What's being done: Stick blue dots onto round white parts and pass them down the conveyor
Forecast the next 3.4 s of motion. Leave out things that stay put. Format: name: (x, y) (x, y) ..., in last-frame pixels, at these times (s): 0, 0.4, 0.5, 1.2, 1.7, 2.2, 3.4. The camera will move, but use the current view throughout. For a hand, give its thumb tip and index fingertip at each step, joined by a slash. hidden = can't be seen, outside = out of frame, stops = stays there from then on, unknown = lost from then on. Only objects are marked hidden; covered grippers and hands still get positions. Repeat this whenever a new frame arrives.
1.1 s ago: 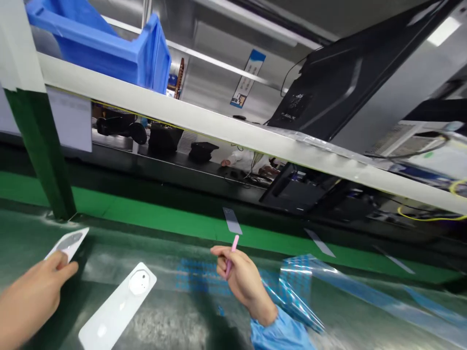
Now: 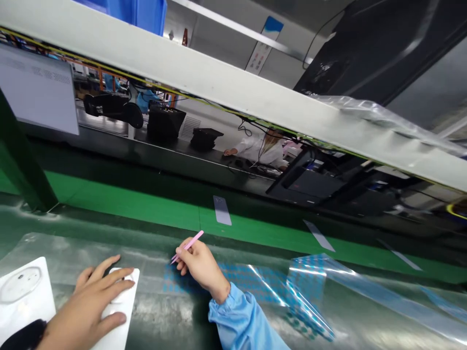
pink tweezers: (188, 247) (185, 247) (185, 247) (184, 245) (151, 259) stops
white phone back cover: (117, 313) (116, 305) (115, 307) (110, 320) (97, 338) (99, 328) (99, 330)
left hand: (117, 312)/(134, 287) (119, 319)/(132, 287) (119, 317)/(132, 287) (115, 319)/(129, 288) (112, 326)/(122, 303) (115, 325)/(112, 313) (116, 324)/(108, 316)
right hand: (171, 247)/(178, 252) (171, 251)/(176, 255) (171, 250)/(176, 255) (171, 246)/(178, 254) (127, 265)/(139, 274) (132, 265)/(138, 274) (133, 266)/(137, 274)

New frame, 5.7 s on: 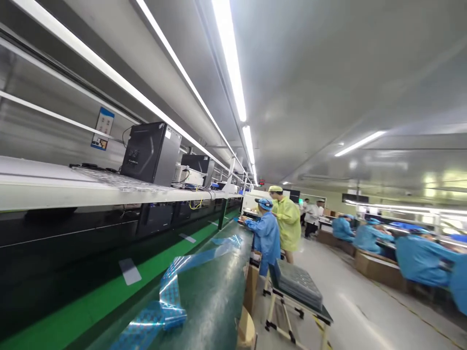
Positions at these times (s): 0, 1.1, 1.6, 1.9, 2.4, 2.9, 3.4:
pink tweezers: hidden (76, 337) outside outside outside outside outside

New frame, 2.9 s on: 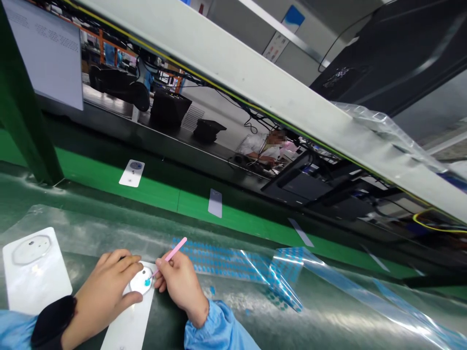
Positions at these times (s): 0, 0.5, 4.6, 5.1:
pink tweezers: (170, 256) (169, 255) (203, 240) (183, 241)
white phone back cover: (131, 313) (133, 311) (115, 147) (115, 147)
left hand: (133, 289)/(143, 272) (133, 291)/(141, 275) (132, 258)/(136, 246) unknown
right hand: (149, 257)/(156, 268) (154, 260)/(154, 267) (197, 235)/(191, 244) (172, 241)/(175, 246)

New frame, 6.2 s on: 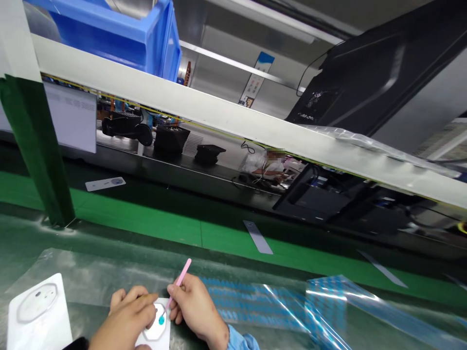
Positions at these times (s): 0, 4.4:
pink tweezers: (179, 283) (203, 258)
white phone back cover: (154, 331) (109, 190)
right hand: (161, 283)/(169, 294) (192, 253)/(195, 263)

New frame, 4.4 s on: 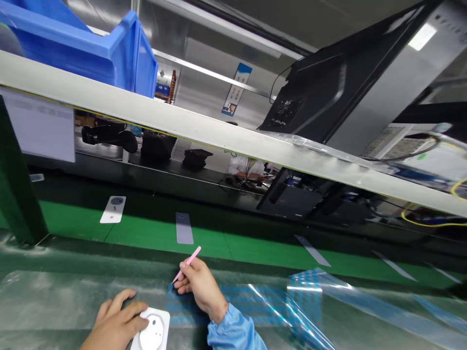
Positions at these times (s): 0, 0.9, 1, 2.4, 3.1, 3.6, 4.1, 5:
pink tweezers: (187, 264) (179, 299) (180, 298) (177, 300) (177, 299) (188, 291) (170, 271) (199, 275)
white phone back cover: hidden (147, 346) (147, 346) (150, 348) (157, 345) (149, 321) (141, 298) (105, 206)
blue dot sticker: hidden (157, 335) (157, 334) (157, 336) (157, 336) (158, 336) (151, 275) hidden
right hand: (174, 260)/(180, 270) (162, 297)/(169, 309) (163, 296)/(169, 308) (166, 304)/(166, 311) (166, 305)/(166, 312) (177, 284)/(179, 295) (159, 294)/(162, 283) (192, 263)/(189, 278)

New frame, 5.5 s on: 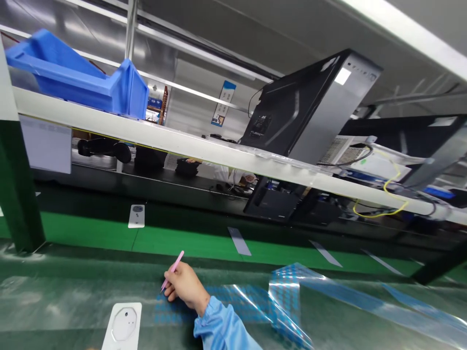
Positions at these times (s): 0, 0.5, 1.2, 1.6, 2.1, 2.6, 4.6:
pink tweezers: (173, 271) (171, 272) (152, 291) (152, 292) (152, 293) (152, 292) hidden
right hand: (166, 275)/(165, 277) (164, 276)/(166, 280) (139, 301)/(142, 308) stops

